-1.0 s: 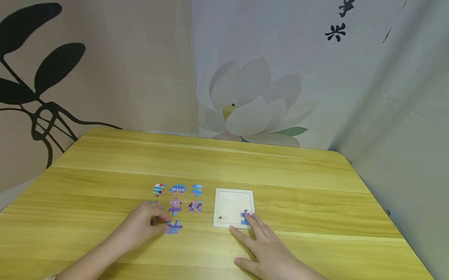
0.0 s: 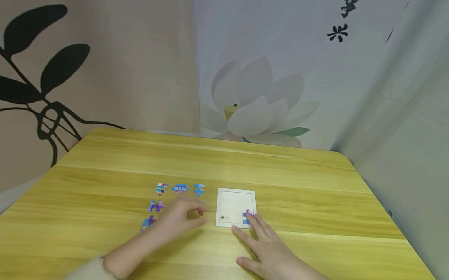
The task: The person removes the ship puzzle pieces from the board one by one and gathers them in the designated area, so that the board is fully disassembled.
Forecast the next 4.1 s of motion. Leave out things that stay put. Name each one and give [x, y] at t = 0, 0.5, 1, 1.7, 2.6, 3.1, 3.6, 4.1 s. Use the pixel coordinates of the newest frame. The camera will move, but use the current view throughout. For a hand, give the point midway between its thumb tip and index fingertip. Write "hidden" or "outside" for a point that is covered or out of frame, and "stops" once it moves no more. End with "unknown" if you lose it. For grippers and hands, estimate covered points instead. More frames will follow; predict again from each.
left hand: [204, 216] [226, 210] [232, 209] [239, 209] [246, 217] [246, 214] [247, 208] [247, 206]
right hand: [230, 242] [230, 241] [231, 242] [243, 243] unknown

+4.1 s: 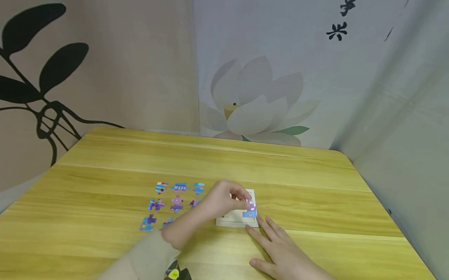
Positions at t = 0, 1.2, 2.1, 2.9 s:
blue and purple corner puzzle piece: [250, 210] [215, 219] [193, 223] [194, 222]
left hand: [246, 205] [212, 213] [190, 218] [191, 219]

